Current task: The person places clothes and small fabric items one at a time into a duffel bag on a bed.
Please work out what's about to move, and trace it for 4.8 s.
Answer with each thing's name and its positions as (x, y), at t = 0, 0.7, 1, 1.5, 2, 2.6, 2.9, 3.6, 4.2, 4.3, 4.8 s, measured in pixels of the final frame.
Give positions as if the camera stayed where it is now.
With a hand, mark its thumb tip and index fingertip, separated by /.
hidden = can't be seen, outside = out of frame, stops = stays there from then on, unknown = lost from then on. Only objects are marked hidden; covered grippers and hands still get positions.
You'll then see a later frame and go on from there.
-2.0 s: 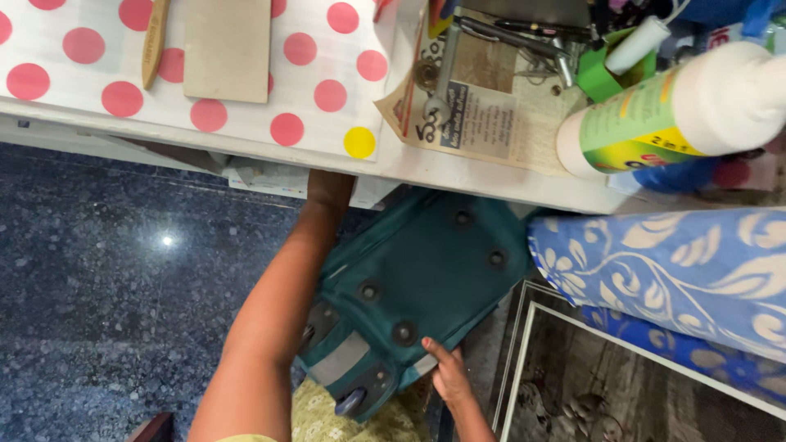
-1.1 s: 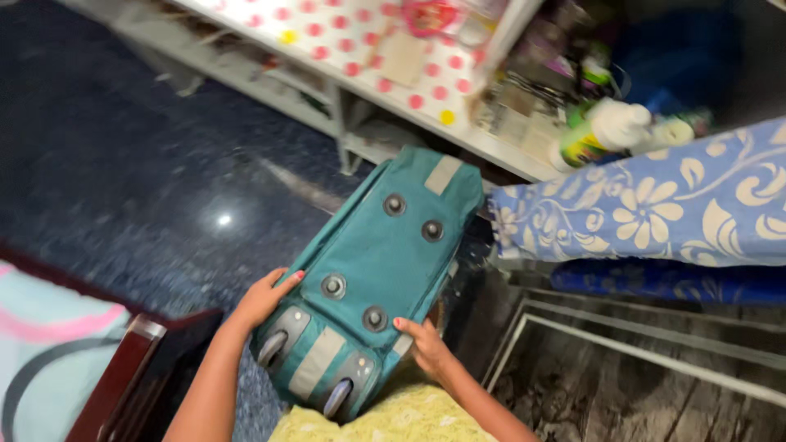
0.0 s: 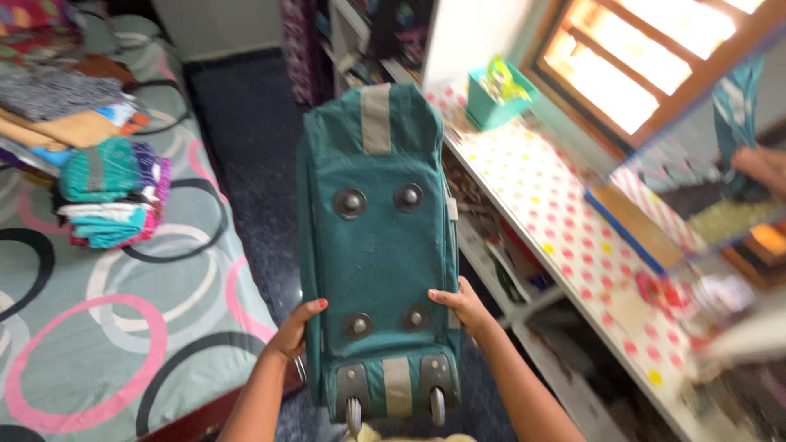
teal wheeled duffel bag: (378, 252) (340, 173) (309, 134) (231, 99) (191, 97) (199, 51) (193, 47) (18, 7) outside outside (30, 85)
left hand: (323, 301)/(336, 302) (318, 201)/(323, 220) (300, 175)/(307, 191) (233, 140)/(240, 145) (190, 134)/(202, 142) (202, 83)/(210, 96) (195, 74)/(200, 85) (79, 51)/(87, 60) (55, 74)/(54, 78) (62, 73)/(54, 78) (104, 90)/(97, 101)
right hand: (433, 293)/(430, 283) (384, 177)/(391, 179) (346, 152)/(351, 122) (256, 107)/(248, 77) (192, 72)/(178, 40) outside outside (148, 43)/(120, 27) (121, 44)/(93, 23) (148, 62)/(115, 53) (101, 21)/(73, 20)

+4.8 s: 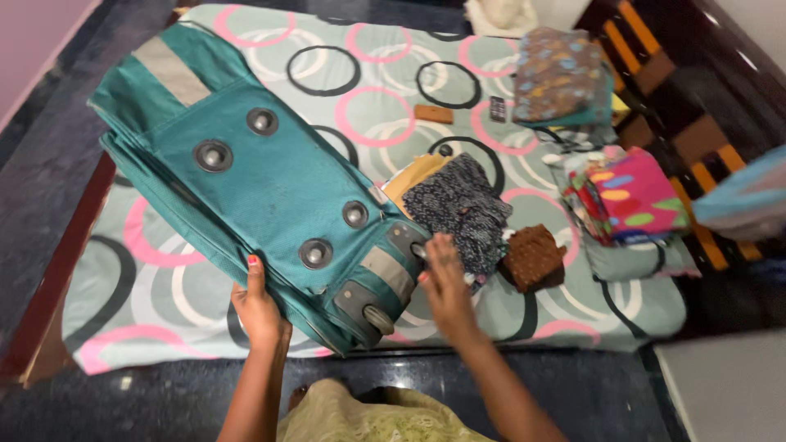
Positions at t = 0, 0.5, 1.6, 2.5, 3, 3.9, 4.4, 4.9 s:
teal wheeled duffel bag: (260, 190) (192, 253) (130, 328) (201, 281) (195, 279) (177, 270) (170, 275) (191, 287)
left hand: (252, 260)/(259, 250) (188, 299)/(200, 293) (153, 311)/(151, 314) (184, 344)/(190, 344) (183, 337)/(202, 343) (185, 304)/(151, 335) (167, 331)/(133, 347) (195, 292)/(195, 315)
right hand: (422, 276)/(427, 244) (401, 313)/(387, 294) (260, 327)/(276, 286) (283, 284)/(291, 265) (262, 310)/(244, 284) (197, 234)/(187, 222) (220, 231)/(211, 224) (234, 246)/(224, 241)

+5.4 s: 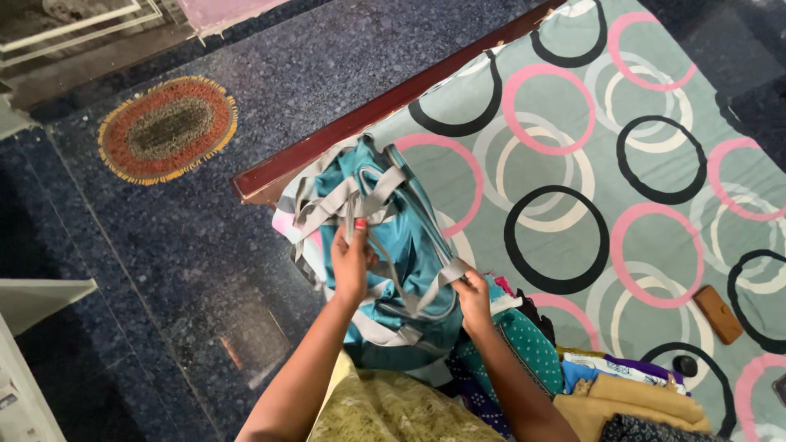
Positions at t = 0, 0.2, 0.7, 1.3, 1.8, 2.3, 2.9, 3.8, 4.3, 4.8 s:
teal wheeled duffel bag: (387, 252) (388, 249) (387, 254) (412, 243) (413, 246) (383, 245) (403, 248) (427, 253) (423, 253) (416, 246)
left hand: (360, 228)/(366, 231) (397, 240)/(405, 238) (427, 235)/(438, 240) (168, 233)/(187, 238) (196, 224)/(210, 228) (225, 243)/(204, 249) (365, 243)/(351, 244) (433, 278)/(423, 273) (419, 279)/(406, 278) (402, 274)/(390, 269)
right hand: (451, 278)/(450, 262) (450, 274)/(454, 254) (437, 270)/(437, 250) (624, 228)/(619, 236) (614, 240)/(607, 244) (562, 240)/(554, 242) (580, 262)/(576, 263) (439, 176)/(444, 154) (419, 163)/(428, 161) (412, 162)/(416, 159)

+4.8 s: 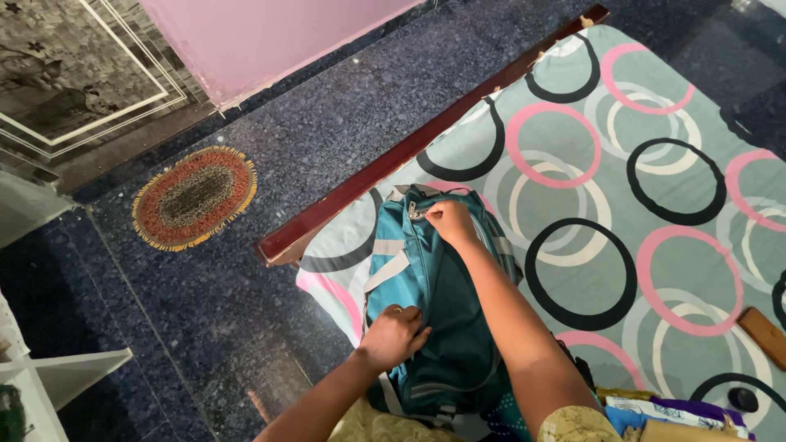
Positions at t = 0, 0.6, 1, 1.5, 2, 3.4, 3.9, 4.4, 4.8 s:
teal wheeled duffel bag: (440, 301) (429, 305) (437, 308) (436, 313) (433, 314) (439, 309) (445, 311) (419, 301) (417, 306)
left hand: (429, 334)/(417, 329) (413, 218)/(398, 226) (404, 212)/(391, 223) (449, 245)/(454, 227) (443, 229)/(452, 222) (450, 303)/(437, 317) (395, 282)/(400, 281) (297, 280)/(310, 281) (330, 295)/(316, 280)
right hand: (427, 216)/(431, 213) (439, 215)/(437, 217) (473, 228)/(474, 235) (488, 245)/(483, 251) (480, 267)/(480, 275) (426, 398)/(421, 405) (423, 392)/(414, 398) (465, 376)/(466, 355) (454, 372)/(448, 350)

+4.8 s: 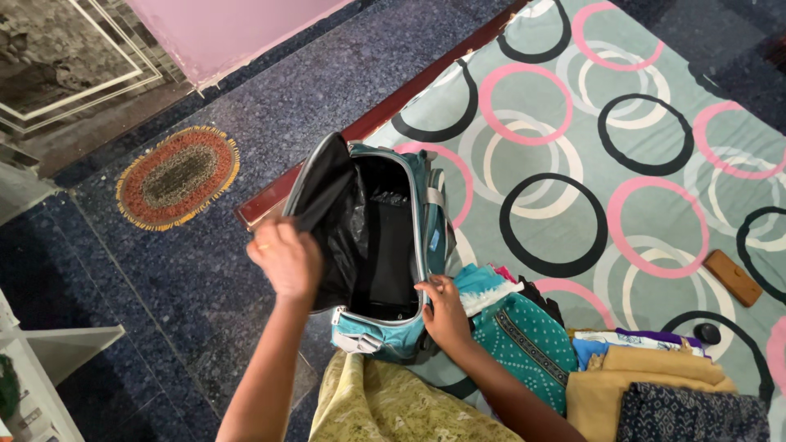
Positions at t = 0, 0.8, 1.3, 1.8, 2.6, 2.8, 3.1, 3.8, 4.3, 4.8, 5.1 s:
teal wheeled duffel bag: (387, 246) (367, 232) (390, 229) (409, 210) (412, 212) (407, 216) (405, 238) (398, 252) (398, 256) (390, 273) (392, 250)
left hand: (301, 236)/(287, 222) (296, 218)/(298, 221) (390, 248)/(404, 256) (433, 238)/(442, 244) (343, 219)/(317, 170) (335, 214)/(313, 179) (326, 232)/(327, 229) (338, 312)/(345, 289) (319, 278)/(338, 265) (353, 349)/(342, 277) (318, 285)/(323, 274)
right hand: (426, 308)/(419, 286) (444, 236)/(436, 234) (467, 215)/(445, 210) (488, 244)/(489, 233) (464, 259)/(486, 246) (473, 236)/(500, 230) (519, 218)/(512, 224) (511, 267)/(491, 265) (496, 258)/(496, 255) (486, 297)/(465, 256) (483, 255)/(487, 248)

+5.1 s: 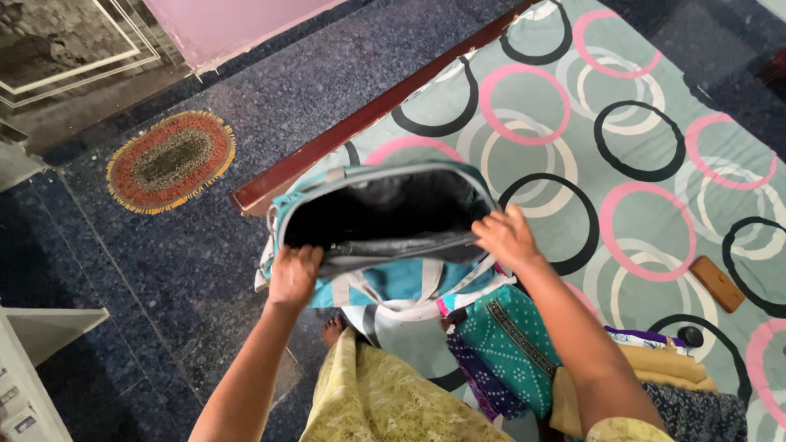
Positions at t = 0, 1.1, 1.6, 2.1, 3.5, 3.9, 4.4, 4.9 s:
teal wheeled duffel bag: (387, 236) (401, 261) (392, 238) (407, 249) (403, 253) (411, 261) (417, 267) (419, 267)
left hand: (312, 268)/(317, 257) (389, 265)/(384, 261) (365, 167)/(368, 164) (356, 203)/(376, 192) (348, 270)/(354, 257) (385, 293)/(383, 287) (408, 308)/(408, 303) (416, 353)/(421, 346)
right hand: (477, 244)/(482, 237) (432, 309)/(407, 274) (442, 330)/(443, 331) (423, 326)/(419, 317) (425, 313)/(423, 294) (431, 316)/(429, 303) (444, 336)/(445, 321) (438, 400)/(445, 384)

